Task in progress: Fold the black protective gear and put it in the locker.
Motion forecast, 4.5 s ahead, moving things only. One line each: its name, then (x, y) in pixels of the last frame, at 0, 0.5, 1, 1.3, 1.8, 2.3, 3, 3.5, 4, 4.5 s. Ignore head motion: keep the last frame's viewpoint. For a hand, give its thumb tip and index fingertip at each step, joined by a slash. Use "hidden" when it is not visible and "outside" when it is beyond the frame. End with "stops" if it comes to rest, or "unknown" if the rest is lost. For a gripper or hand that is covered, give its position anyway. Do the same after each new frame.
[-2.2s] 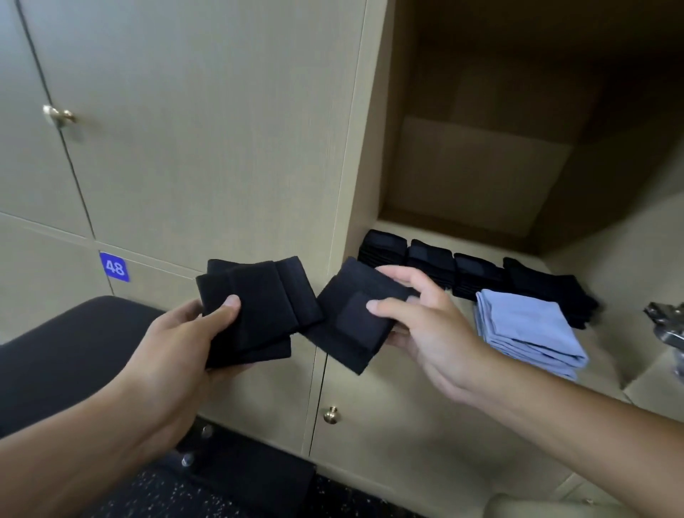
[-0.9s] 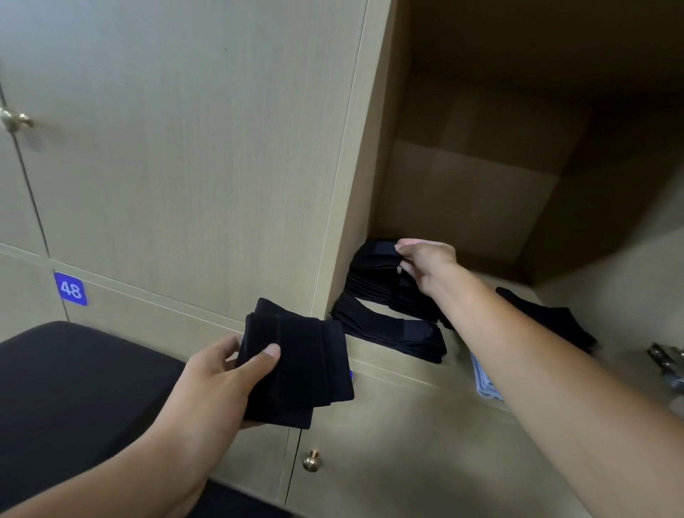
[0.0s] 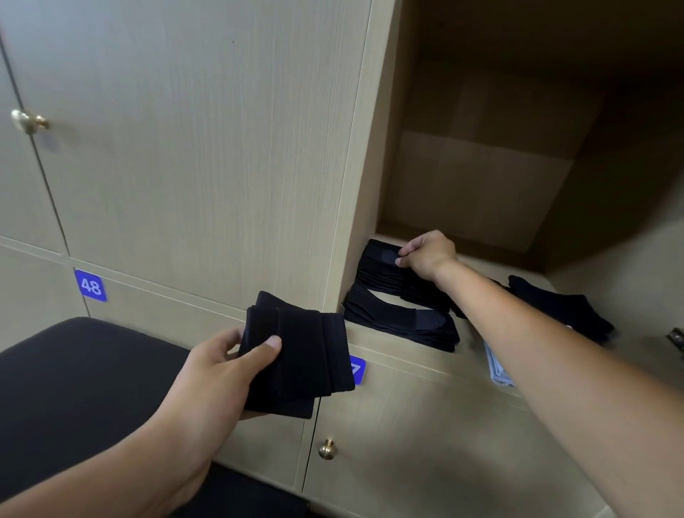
black folded wrist wrap: (302, 350) (315, 360) (345, 397) (367, 338) (307, 359) (335, 384) (449, 283) (458, 263) (439, 265) (437, 270)
black folded wrist wrap: (284, 406) (295, 414) (308, 442) (302, 392) (288, 402) (284, 413) (317, 369) (327, 381) (333, 389) (327, 384)
left hand: (277, 338)/(287, 335) (297, 344)/(304, 340) (305, 337)/(319, 367) (287, 332)/(305, 365) (270, 319)/(304, 349) (304, 365)/(307, 346) (311, 338)/(321, 342) (325, 350)/(334, 357) (333, 360)/(339, 368) (327, 354)/(335, 362)
right hand: (395, 261)/(401, 255) (368, 288)/(375, 293) (346, 380)/(349, 338) (380, 323)/(376, 310) (330, 386)/(327, 367) (347, 350)/(339, 325) (463, 272)/(459, 272) (468, 263)/(469, 259) (447, 265)/(456, 265) (459, 270)/(468, 271)

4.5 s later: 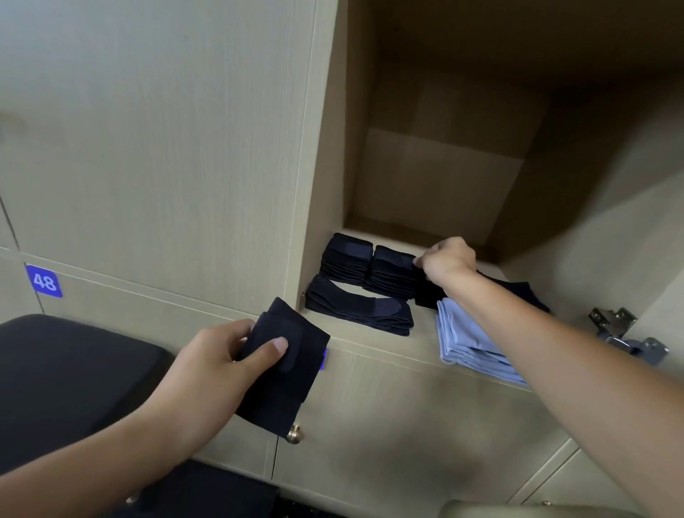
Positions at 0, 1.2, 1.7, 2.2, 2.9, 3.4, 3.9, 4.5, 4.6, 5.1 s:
black folded wrist wrap: (283, 366) (293, 349) (315, 344) (442, 250) (446, 266) (440, 274) (439, 277) (438, 284) stops
left hand: (283, 338)/(292, 346) (279, 342)/(274, 329) (297, 332)/(288, 330) (325, 359)/(321, 351) (315, 365)/(312, 361) (315, 368)/(312, 362) (304, 362)/(302, 358) (246, 354)/(239, 359) (227, 353)/(222, 359) (75, 380)/(62, 386)
right hand: (417, 260)/(425, 261) (322, 336)/(321, 312) (339, 324)/(334, 327) (467, 249)/(452, 236) (458, 270)/(455, 256) (453, 271)/(462, 268) (412, 275)/(416, 276) (312, 345)/(315, 343) (290, 351)/(293, 351) (149, 401)/(156, 389)

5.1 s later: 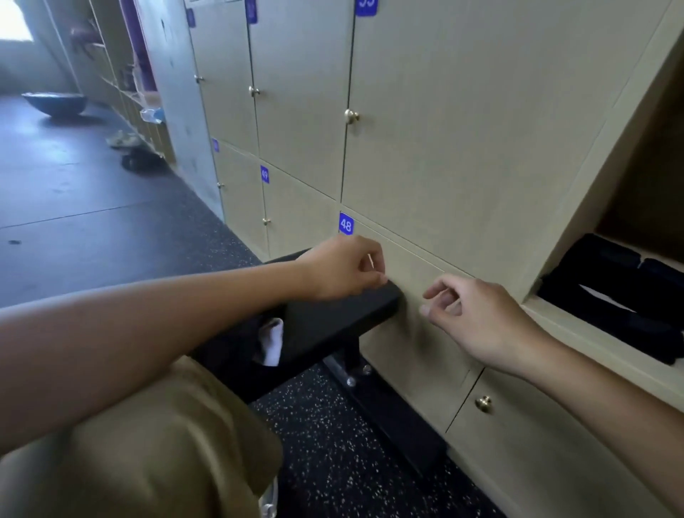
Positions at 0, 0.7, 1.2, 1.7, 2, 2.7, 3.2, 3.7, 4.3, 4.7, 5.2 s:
plain black support sleeve: hidden (257, 307) (256, 291) (309, 227) (345, 218) (352, 258) (395, 278) (453, 329) (496, 329) (560, 319) (581, 320)
black knee sleeve with ring pad: (237, 340) (237, 340) (225, 330) (267, 306) (312, 294) (427, 293) (483, 335) (529, 361) (542, 358) (524, 391) (490, 370)
left hand: (385, 277)/(378, 278) (242, 328)/(249, 304) (244, 295)/(243, 287) (298, 230)/(291, 233) (336, 216)/(330, 222) (348, 240)/(346, 248) (403, 252)/(382, 268) (487, 302)/(474, 312) (535, 289)/(528, 295) (523, 238)/(531, 278) (540, 297)/(527, 310)
right hand: (422, 304)/(426, 300) (346, 306)/(351, 300) (342, 308)/(347, 301) (344, 265)/(353, 249) (360, 262)/(367, 253) (432, 262)/(439, 267) (498, 267)/(493, 274) (528, 281)/(518, 285) (564, 302)/(560, 291) (627, 279)/(628, 271) (636, 277)/(631, 265)

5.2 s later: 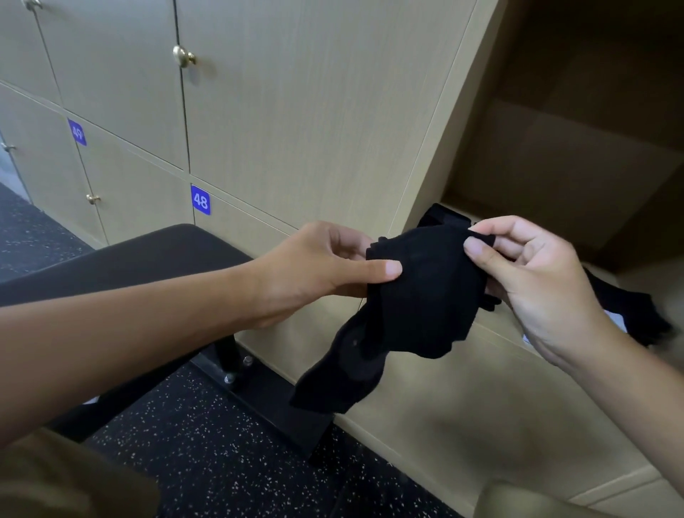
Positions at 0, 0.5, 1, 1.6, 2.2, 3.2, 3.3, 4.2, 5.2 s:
plain black support sleeve: (430, 290) (434, 288) (459, 285) (446, 273) (459, 283) (482, 270) (498, 262) (644, 260) (622, 280)
black knee sleeve with ring pad: (347, 363) (354, 357) (390, 359) (376, 349) (356, 349) (394, 365) (402, 364) (460, 370) (467, 372)
left hand: (395, 272)/(383, 288) (398, 260)/(392, 270) (420, 255)/(416, 260) (405, 243)/(405, 245) (396, 226)/(397, 233) (419, 268)/(418, 256) (427, 270)/(418, 262) (497, 316)/(489, 302) (513, 318)/(504, 310)
right hand: (470, 243)/(466, 232) (419, 286)/(459, 230) (452, 285)/(460, 255) (465, 272)/(465, 271) (452, 284)/(458, 302) (478, 277)/(473, 254) (494, 270)/(492, 246) (649, 257)/(657, 235) (627, 283)/(630, 264)

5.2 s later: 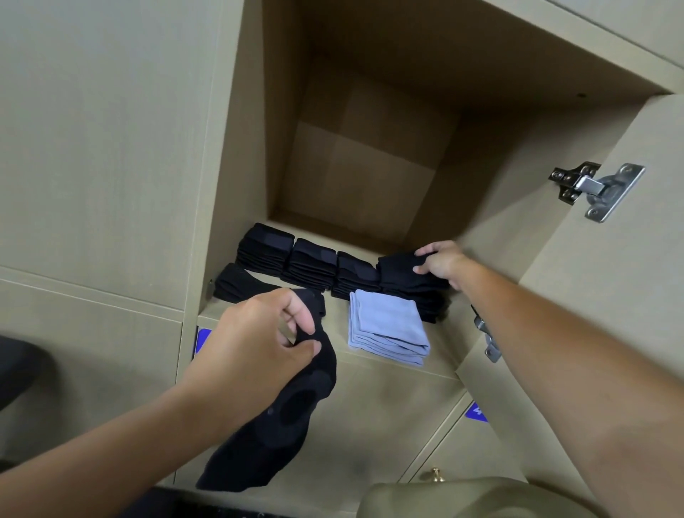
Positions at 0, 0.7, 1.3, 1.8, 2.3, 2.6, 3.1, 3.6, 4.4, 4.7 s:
plain black support sleeve: (410, 271) (400, 285) (404, 288) (409, 291) stops
black knee sleeve with ring pad: (283, 411) (277, 412) (264, 384) (221, 382) (218, 369) (218, 370) (171, 377) (166, 399) (189, 370) (191, 347)
left hand: (321, 337)/(310, 332) (317, 341)/(303, 336) (284, 314)/(277, 289) (237, 295)/(226, 264) (183, 425)/(192, 406) (139, 440)/(152, 420) (137, 357)/(129, 337) (174, 350)/(148, 351) (203, 328)/(190, 327) (195, 318)/(190, 298)
right hand: (415, 273)/(415, 257) (385, 268)/(388, 263) (373, 242)/(367, 245) (256, 294)/(246, 306) (271, 273)/(254, 268) (274, 283)/(271, 286) (218, 331)/(228, 329) (192, 357)/(209, 366) (217, 299)/(206, 329) (232, 311)/(220, 313)

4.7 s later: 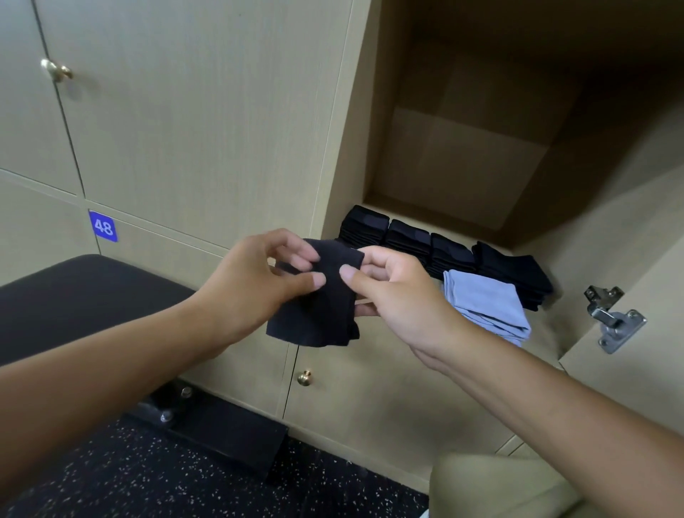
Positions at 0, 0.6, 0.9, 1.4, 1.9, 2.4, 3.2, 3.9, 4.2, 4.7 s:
black knee sleeve with ring pad: (317, 296) (337, 275) (336, 266) (351, 253) (413, 232) (514, 215) (513, 245) (512, 258) (498, 266) (496, 265)
left hand: (322, 274)/(318, 258) (327, 270)/(325, 243) (326, 275)/(326, 236) (303, 241)/(304, 236) (343, 253)/(332, 247) (394, 293)/(386, 279) (395, 314)/(392, 298) (387, 317)/(386, 301) (380, 313)/(379, 299) (370, 308)/(368, 292)
right hand: (348, 271)/(338, 273) (377, 248)/(378, 237) (352, 269)/(363, 249) (372, 263)/(366, 244) (436, 235)/(425, 219) (539, 205)/(521, 200) (538, 245)/(520, 235) (506, 242)/(517, 241) (482, 245)/(492, 244) (476, 242)/(490, 243)

